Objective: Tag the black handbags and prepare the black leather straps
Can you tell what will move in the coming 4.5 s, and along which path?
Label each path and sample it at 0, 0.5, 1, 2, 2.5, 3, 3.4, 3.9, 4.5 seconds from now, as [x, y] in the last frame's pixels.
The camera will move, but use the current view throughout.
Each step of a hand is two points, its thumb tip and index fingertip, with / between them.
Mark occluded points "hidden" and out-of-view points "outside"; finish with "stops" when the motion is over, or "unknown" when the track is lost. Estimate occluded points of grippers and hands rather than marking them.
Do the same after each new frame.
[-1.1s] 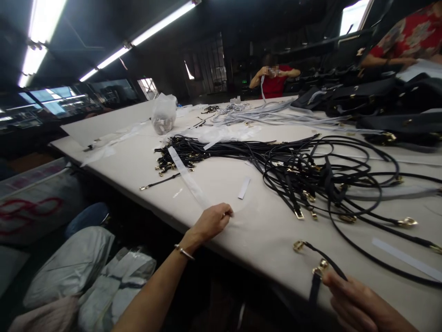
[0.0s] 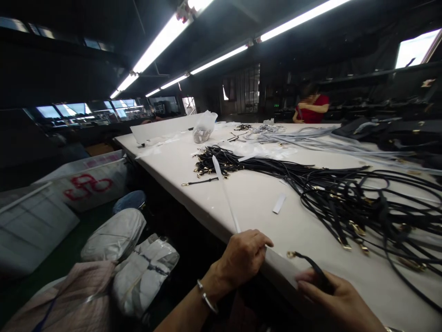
black leather strap with gold clasps: [318, 272] [320, 277] [323, 283] [319, 265] [311, 245] [300, 267] [297, 278] [307, 287] [313, 291]
long translucent plastic sleeve: [238, 231] [255, 257] outside [296, 282] [267, 271] [264, 278] [266, 282] [286, 283] [279, 286]
left hand: [265, 249]/[274, 247] [194, 210]/[196, 211] unknown

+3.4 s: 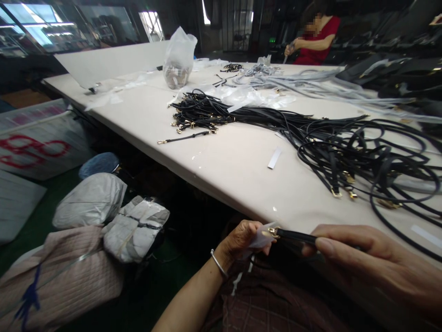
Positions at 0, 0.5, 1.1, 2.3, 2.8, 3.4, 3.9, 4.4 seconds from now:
black leather strap with gold clasps: [304, 239] [305, 240] [309, 241] [304, 238] [311, 246] [307, 248] [309, 245] [304, 252]
long translucent plastic sleeve: [262, 238] [283, 237] [274, 239] [256, 247] [287, 245] [287, 242] [274, 253] [282, 244]
left hand: [253, 226]/[271, 244] [279, 240]/[280, 239] [274, 244]/[273, 241] [279, 245]/[279, 241] [293, 253]/[293, 246] [295, 247]/[292, 243] [294, 259]/[291, 251] [291, 254]/[288, 246]
right hand: [312, 247]/[322, 272] [297, 243]/[305, 254] [317, 243]/[324, 255] [314, 251]/[317, 258] [312, 254]/[303, 252] [313, 252]/[320, 267] [319, 245]/[322, 263] [313, 258]/[316, 270]

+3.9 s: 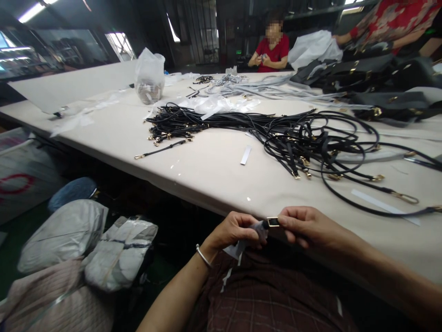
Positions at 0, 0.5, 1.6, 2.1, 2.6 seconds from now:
black leather strap with gold clasps: [274, 222] [274, 231] [272, 232] [267, 232] [261, 237]
long translucent plastic sleeve: [249, 237] [257, 229] [258, 226] [260, 226] [251, 229]
left hand: [263, 237]/[264, 233] [264, 235]/[262, 229] [266, 232]/[257, 227] [252, 229]/[256, 231] [247, 233]/[249, 235]
right hand: [276, 219]/[284, 234] [279, 233]/[285, 243] [270, 231]/[264, 239] [267, 233]/[265, 241] [264, 237]/[263, 241]

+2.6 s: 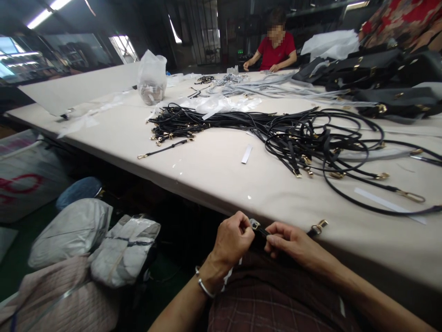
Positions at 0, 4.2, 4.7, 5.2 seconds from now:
black leather strap with gold clasps: [262, 235] outside outside hidden
long translucent plastic sleeve: [251, 227] [163, 186] [171, 182] [145, 156]
left hand: [248, 231]/[249, 233] [147, 103]/[156, 111] [149, 68]/[154, 80] outside

